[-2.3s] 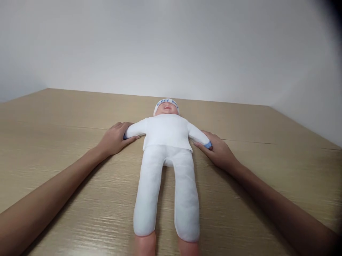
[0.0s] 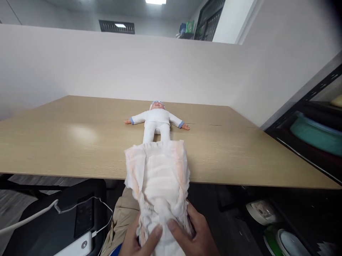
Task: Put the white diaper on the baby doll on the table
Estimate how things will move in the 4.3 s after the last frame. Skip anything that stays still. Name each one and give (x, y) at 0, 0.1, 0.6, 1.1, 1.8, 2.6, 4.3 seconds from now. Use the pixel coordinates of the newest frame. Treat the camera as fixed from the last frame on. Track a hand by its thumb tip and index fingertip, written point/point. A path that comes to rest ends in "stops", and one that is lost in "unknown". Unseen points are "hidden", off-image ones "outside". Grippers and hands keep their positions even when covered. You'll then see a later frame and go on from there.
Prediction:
baby doll in white outfit: (158, 122) (158, 122) (158, 122) (158, 122) (161, 122) (165, 123) (150, 110)
white diaper: (160, 196) (162, 197) (161, 194) (156, 190) (158, 172) (168, 174) hidden
right hand: (169, 223)/(171, 204) (169, 209)/(171, 207) (153, 185)/(151, 167) (153, 184)/(149, 167) (153, 173)/(149, 158) (167, 181)/(161, 167) unknown

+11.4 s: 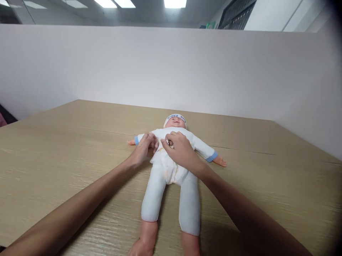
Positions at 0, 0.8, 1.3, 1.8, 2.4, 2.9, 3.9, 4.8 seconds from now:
left hand: (157, 133)/(157, 143) (161, 153)/(160, 152) (173, 182)/(159, 181) (171, 180)/(163, 182) (168, 178)/(155, 169) (172, 180)/(169, 173) (168, 167)/(172, 168) (155, 161)/(152, 160)
right hand: (162, 139)/(170, 147) (178, 162)/(174, 165) (183, 186)/(185, 187) (179, 189)/(178, 182) (183, 180)/(193, 176) (178, 181)/(183, 184) (184, 179)/(190, 186) (204, 186)/(201, 177)

